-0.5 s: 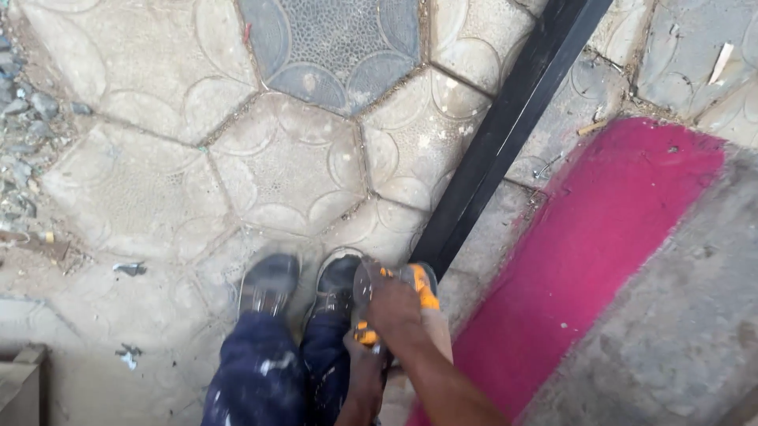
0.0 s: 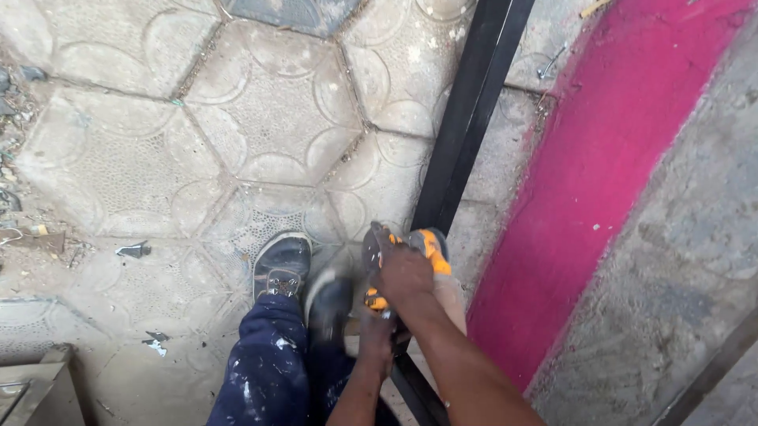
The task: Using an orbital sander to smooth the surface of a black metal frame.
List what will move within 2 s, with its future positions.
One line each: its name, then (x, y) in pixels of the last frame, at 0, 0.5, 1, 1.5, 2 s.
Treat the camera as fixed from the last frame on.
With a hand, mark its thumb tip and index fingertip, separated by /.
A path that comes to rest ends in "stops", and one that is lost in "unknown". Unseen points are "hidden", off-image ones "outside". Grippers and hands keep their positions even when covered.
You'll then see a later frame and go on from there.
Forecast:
orange and black orbital sander: (406, 267) (388, 262) (380, 348) (384, 375) (378, 382)
left hand: (402, 292)/(378, 288) (390, 284)/(369, 289) (373, 365)/(372, 362) (379, 396)/(372, 392) (375, 405)/(365, 399)
right hand: (374, 271)/(376, 224) (409, 277)/(406, 288) (391, 356)/(392, 364) (401, 392)/(399, 399) (395, 398)/(396, 409)

